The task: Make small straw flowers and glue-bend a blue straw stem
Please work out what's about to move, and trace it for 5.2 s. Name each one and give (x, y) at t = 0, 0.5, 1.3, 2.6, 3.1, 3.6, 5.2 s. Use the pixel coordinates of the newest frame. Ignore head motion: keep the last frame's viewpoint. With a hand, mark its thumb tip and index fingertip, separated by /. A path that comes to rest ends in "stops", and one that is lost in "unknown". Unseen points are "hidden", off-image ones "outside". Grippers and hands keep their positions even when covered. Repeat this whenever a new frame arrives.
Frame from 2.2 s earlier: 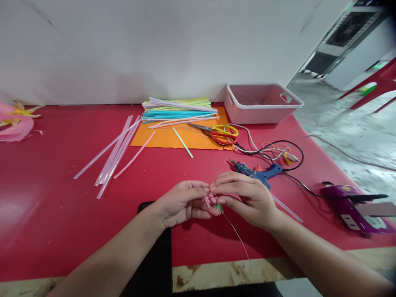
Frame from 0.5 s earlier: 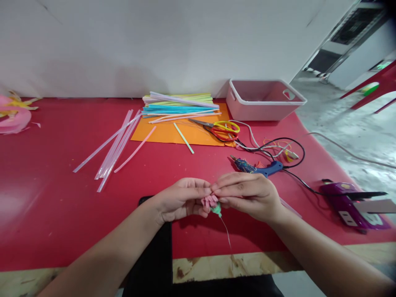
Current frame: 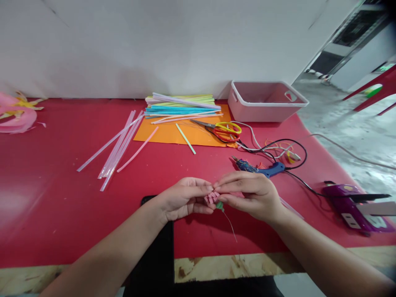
pink straw flower on wire stem: (213, 200) (214, 196) (211, 199) (214, 181) (215, 181) (215, 182) (218, 189)
left hand: (218, 189)/(216, 194) (215, 186)/(216, 185) (217, 193)/(216, 195) (220, 188)/(219, 175) (220, 189)/(218, 174) (223, 191)/(219, 177) (217, 196)/(213, 179)
right hand: (220, 198)/(214, 193) (224, 196)/(214, 186) (217, 195)/(210, 195) (225, 185)/(218, 180) (224, 184)/(219, 179) (226, 186)/(216, 179) (224, 195)/(222, 169)

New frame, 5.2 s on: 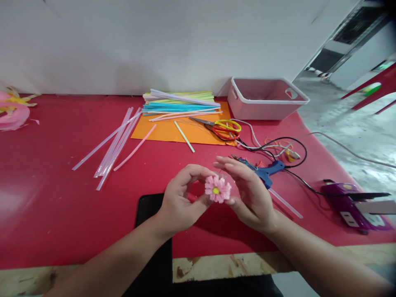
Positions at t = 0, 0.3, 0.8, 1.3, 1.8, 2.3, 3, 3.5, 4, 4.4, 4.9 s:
pink straw flower on wire stem: (217, 189) (218, 185) (219, 179) (214, 181) (209, 176) (210, 178) (214, 178) (213, 176) (213, 174) stops
left hand: (216, 196)/(212, 179) (220, 194)/(216, 175) (199, 183)/(210, 162) (214, 178)/(204, 169) (207, 172)/(199, 160) (209, 176)/(200, 166) (211, 175)/(208, 158) (212, 176)/(209, 161) (211, 175)/(207, 163) (210, 173)/(204, 163) (211, 175)/(201, 164)
right hand: (223, 195)/(221, 168) (229, 180)/(215, 184) (229, 173)/(218, 179) (226, 175)/(214, 177) (229, 177)/(219, 178) (230, 176)/(219, 178) (227, 176)/(222, 175) (218, 179)/(217, 178) (219, 178)/(218, 177) (217, 181)/(217, 176) (217, 178)/(217, 181)

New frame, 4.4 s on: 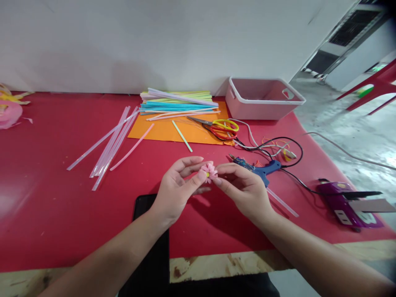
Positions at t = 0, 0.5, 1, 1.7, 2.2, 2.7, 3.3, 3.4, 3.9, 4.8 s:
pink straw flower on wire stem: (209, 172) (208, 172) (210, 173) (208, 173) (209, 173) (211, 175) (216, 175) (215, 172) (209, 171) (200, 168)
left hand: (207, 172)/(201, 162) (209, 175)/(198, 163) (212, 178)/(200, 160) (209, 178)/(198, 165) (206, 173)/(195, 164) (211, 178)/(202, 169) (205, 170)/(202, 162) (207, 172)/(204, 161) (204, 169)/(199, 154) (213, 183)/(206, 178)
right hand: (214, 181)/(215, 176) (214, 177)/(215, 181) (215, 176)/(217, 181) (211, 181)/(212, 179) (212, 179)/(212, 182) (214, 181)/(213, 172) (220, 172)/(218, 174) (221, 171)/(219, 173) (219, 176)/(209, 173) (217, 185)/(206, 188)

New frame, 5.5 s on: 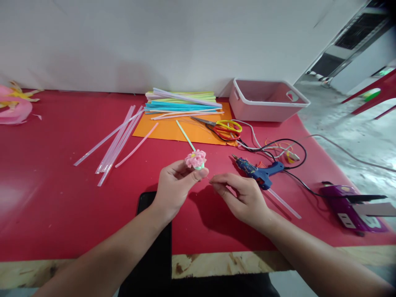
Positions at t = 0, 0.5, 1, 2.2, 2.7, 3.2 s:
pink straw flower on wire stem: (196, 160) (200, 163) (194, 157) (196, 147) (194, 128) (222, 99)
left hand: (209, 170)/(202, 168) (212, 174)/(205, 170) (208, 170)/(201, 166) (202, 167)/(202, 163) (207, 149)/(198, 150) (195, 151)/(191, 156)
right hand: (218, 185)/(210, 187) (219, 184)/(212, 185) (216, 185)/(210, 186) (288, 169)/(269, 165) (212, 162)/(205, 167) (224, 122)/(227, 116)

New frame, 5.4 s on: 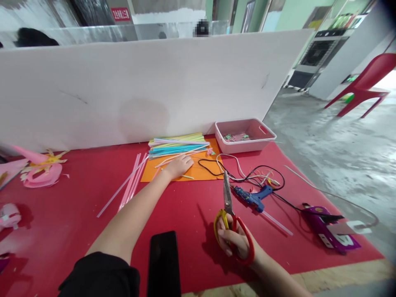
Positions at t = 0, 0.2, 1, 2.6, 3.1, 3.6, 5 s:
red and yellow scissors: (229, 213) (230, 214) (236, 225) (236, 251) (234, 248) (229, 247) (230, 263)
thin wire: hidden hidden (208, 208) (194, 230) (193, 229) (191, 226) (195, 251)
right hand: (219, 230)/(224, 233) (219, 229)/(224, 231) (244, 241)/(232, 248) (236, 262)/(238, 268) (230, 259)/(244, 269) (224, 259)/(242, 264) (237, 280)/(244, 283)

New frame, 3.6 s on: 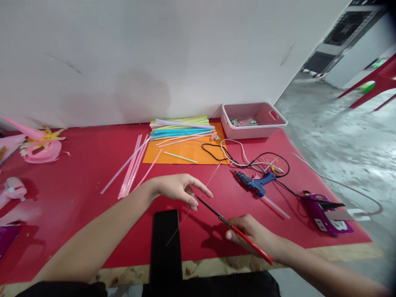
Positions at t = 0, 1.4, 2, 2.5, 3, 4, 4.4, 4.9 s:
red and yellow scissors: (230, 225) (231, 239) (233, 229) (223, 167) (207, 153) stops
thin wire: (192, 205) (198, 227) (194, 216) (187, 162) (182, 190) (181, 195) (179, 193) (179, 190)
left hand: (199, 207)/(212, 198) (203, 226)/(227, 212) (202, 211)/(217, 193) (184, 156)/(181, 147) (184, 171)/(182, 168) (187, 174)/(185, 177) (185, 172)/(182, 176) (182, 171)/(180, 173)
right hand: (223, 235)/(239, 240) (238, 253)/(241, 256) (242, 250)/(244, 241) (216, 174)/(229, 177) (210, 150)/(210, 145) (187, 122)/(187, 118) (185, 125)/(185, 120) (184, 115)/(183, 108)

